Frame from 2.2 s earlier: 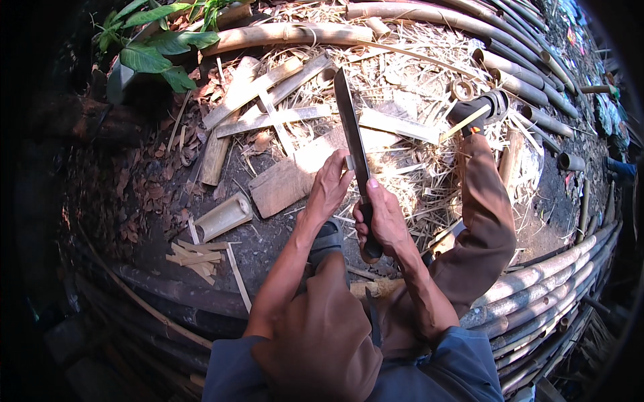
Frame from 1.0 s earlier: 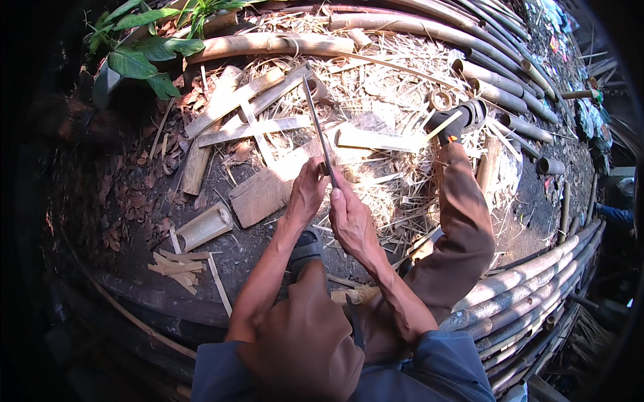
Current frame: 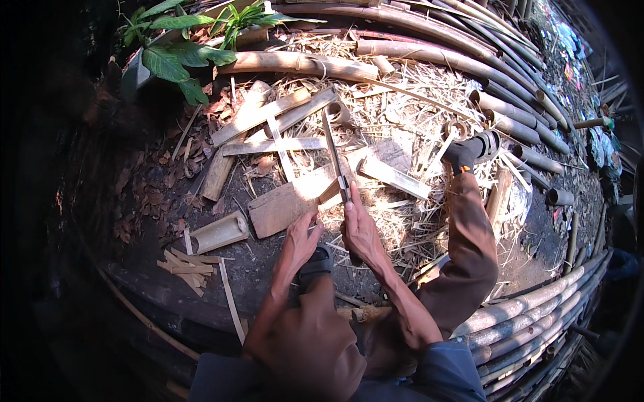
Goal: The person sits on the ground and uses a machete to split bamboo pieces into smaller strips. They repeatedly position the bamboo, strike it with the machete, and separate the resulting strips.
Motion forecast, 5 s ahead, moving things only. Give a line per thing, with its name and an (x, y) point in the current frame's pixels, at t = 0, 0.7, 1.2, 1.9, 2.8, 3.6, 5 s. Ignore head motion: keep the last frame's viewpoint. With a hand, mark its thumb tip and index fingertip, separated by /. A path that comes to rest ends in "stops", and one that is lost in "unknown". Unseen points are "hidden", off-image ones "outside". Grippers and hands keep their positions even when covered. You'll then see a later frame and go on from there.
machete with black handle: (337, 166) (325, 191) (311, 197) (325, 198) (334, 223) (339, 206) (333, 220)
flat bamboo strip: (341, 184) (322, 195) (310, 202) (318, 199) (385, 153) (295, 162) (300, 198)
left hand: (313, 230)/(308, 216) (293, 208)/(301, 220) (286, 192)/(294, 206) (295, 189)/(294, 202) (390, 155)/(389, 145) (300, 150)/(290, 142) (270, 192)/(277, 192)
right hand: (341, 207)/(349, 186) (337, 217)/(343, 208) (317, 235)/(332, 219) (324, 233)/(331, 225) (332, 250)/(336, 250) (334, 242)/(342, 231) (338, 244)/(343, 251)

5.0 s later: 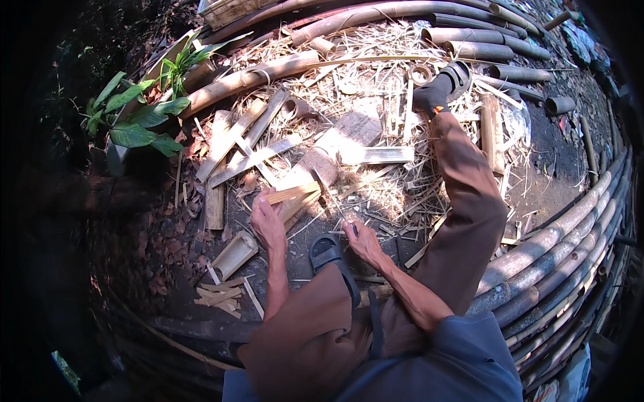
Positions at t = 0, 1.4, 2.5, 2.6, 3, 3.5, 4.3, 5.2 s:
machete with black handle: (334, 202) (284, 217) (318, 189) (308, 194) (327, 192) (316, 192) (335, 185) (335, 185)
flat bamboo strip: (290, 193) (275, 197) (284, 185) (279, 185) (285, 184) (278, 185) (290, 203) (282, 213)
left hand: (259, 196)/(269, 194) (259, 202)/(268, 205) (266, 183)/(280, 186) (265, 182)/(278, 186) (267, 183)/(277, 185) (263, 184)/(276, 189) (318, 228)/(304, 207) (291, 211)/(299, 202)
right hand: (345, 224)/(354, 230) (317, 241)/(332, 241) (329, 219)/(339, 222) (331, 218)/(341, 222) (336, 218)/(346, 222) (340, 220)/(347, 224) (320, 219)/(323, 225) (319, 226)/(323, 235)

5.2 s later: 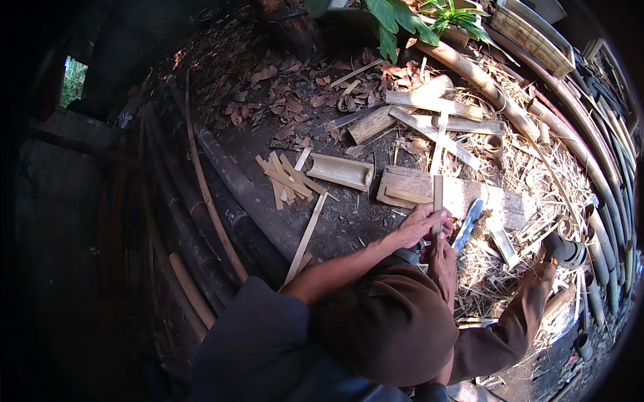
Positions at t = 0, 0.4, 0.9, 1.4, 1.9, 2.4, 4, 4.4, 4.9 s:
machete with black handle: (467, 226) (467, 234) (459, 232) (446, 213) (448, 219) (469, 225) (497, 225) (510, 207) (509, 207)
flat bamboo strip: (438, 201) (303, 172) (307, 176) stops
flat bamboo strip: (408, 196) (408, 196) (414, 201) (430, 182) (450, 188) (436, 164) (451, 183) (481, 188) (485, 217)
left hand: (443, 207)/(448, 207) (289, 166)/(289, 167) (401, 205)/(404, 189) (412, 170)/(412, 165) (433, 172)/(429, 169) (444, 172)/(442, 165) (446, 157)/(448, 149) (475, 179)/(479, 196) (483, 211)/(484, 216)
right hand: (442, 237)/(430, 243) (439, 261)/(461, 254) (438, 266)/(452, 262) (431, 251)/(439, 251) (436, 242)/(436, 249) (449, 252)/(452, 257) (462, 259)/(477, 248) (491, 239)/(495, 224) (502, 235)/(480, 247)

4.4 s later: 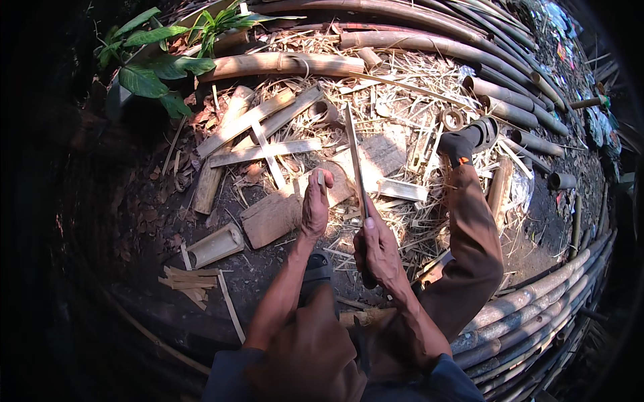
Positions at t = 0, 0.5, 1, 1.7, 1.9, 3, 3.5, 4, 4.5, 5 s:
machete with black handle: (358, 181) (354, 184) (356, 186) (400, 221) (366, 223) (383, 257) (383, 257) (383, 257) (353, 231) (379, 225)
flat bamboo strip: (321, 180) (350, 199) (353, 198) (334, 200) (365, 208) hidden hidden hidden hidden (302, 195)
left hand: (311, 175)/(329, 183) (344, 194)/(351, 193) (345, 193)/(350, 190) (340, 185)/(337, 193) (370, 183)/(365, 199) (428, 259)/(404, 261) (329, 212)/(332, 228) (266, 185)/(280, 201) (228, 196)/(243, 209) (280, 170)/(288, 182)
right hand: (364, 224)/(363, 199) (373, 211)/(361, 235) (375, 210)/(361, 239) (381, 243)/(385, 221) (352, 259)/(364, 236) (579, 312)/(577, 313) (598, 341)/(599, 349) (464, 234)/(461, 233) (357, 254)/(363, 247) (370, 269)/(387, 243)

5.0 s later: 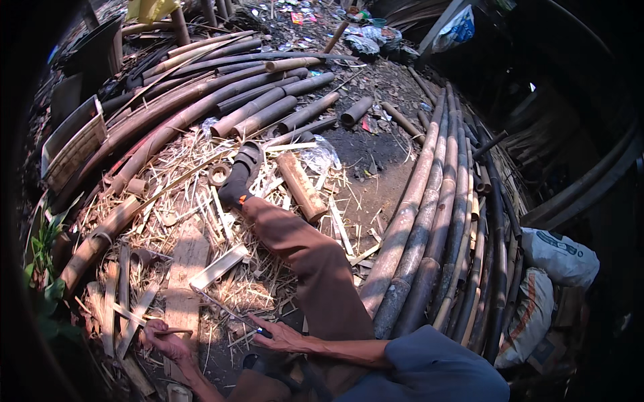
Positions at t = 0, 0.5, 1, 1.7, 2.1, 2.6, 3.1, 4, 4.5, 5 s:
machete with black handle: (227, 310) (173, 300) (173, 303) (166, 300) (148, 317) (153, 305) (157, 301) (136, 299) (167, 312) (183, 308)
flat bamboo strip: (174, 331) (184, 307) (195, 302) (189, 304) (177, 317) (181, 311) (184, 304) (160, 317) (181, 307) (172, 298)
left hand: (146, 327)/(158, 330) (175, 306)/(189, 305) (184, 304)/(191, 296) (180, 306)/(190, 301) (171, 324)/(185, 314) (174, 314)/(186, 311) (178, 307)/(186, 304) (178, 345)/(179, 339) (162, 351)/(157, 340) (174, 286)/(165, 285)
right hand: (259, 338)/(253, 311) (204, 305)/(211, 317) (203, 307)/(216, 323) (199, 314)/(192, 308) (200, 341)/(181, 317) (195, 325)/(185, 312) (200, 322)/(189, 308) (189, 321)/(175, 304) (195, 322)/(192, 301) (205, 330)/(202, 312)

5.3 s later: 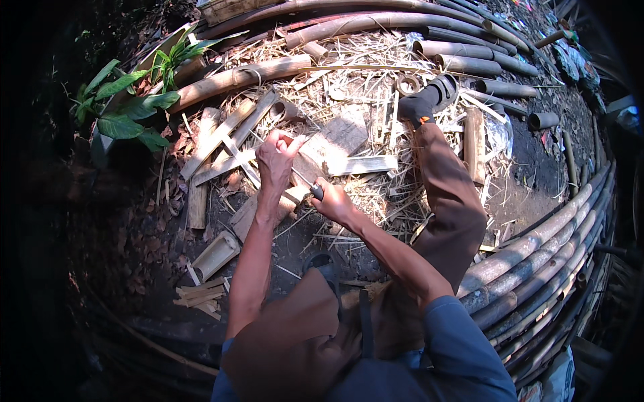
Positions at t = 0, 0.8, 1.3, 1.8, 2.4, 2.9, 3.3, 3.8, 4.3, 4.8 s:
machete with black handle: (300, 177) (301, 170) (302, 179) (305, 194) (300, 208) (320, 203) (298, 203) (302, 203) (295, 211) (309, 203)
flat bamboo strip: (297, 163) (285, 151) (292, 153) (297, 180) (268, 185) (264, 188) (266, 192) (265, 189) (264, 203) (276, 198)
thin bamboo sliver: hidden hidden hidden hidden (288, 178) (281, 180) (275, 182) stops
left hand: (301, 139)/(290, 145) (296, 124)/(287, 130) (299, 127)/(290, 133) (297, 176)/(285, 170) (254, 182)/(251, 173) (235, 190)/(234, 190) (241, 196)/(246, 204) (247, 189)/(252, 194) (242, 204)/(246, 201) (252, 202)/(258, 197)
right hand: (313, 199)/(319, 187) (316, 194)/(319, 181) (314, 200)/(318, 188) (305, 210)/(313, 206) (315, 231)/(326, 229) (337, 245)/(347, 238) (308, 235)/(315, 236) (320, 233)/(326, 236) (316, 239)/(325, 242) (316, 236)/(322, 240)

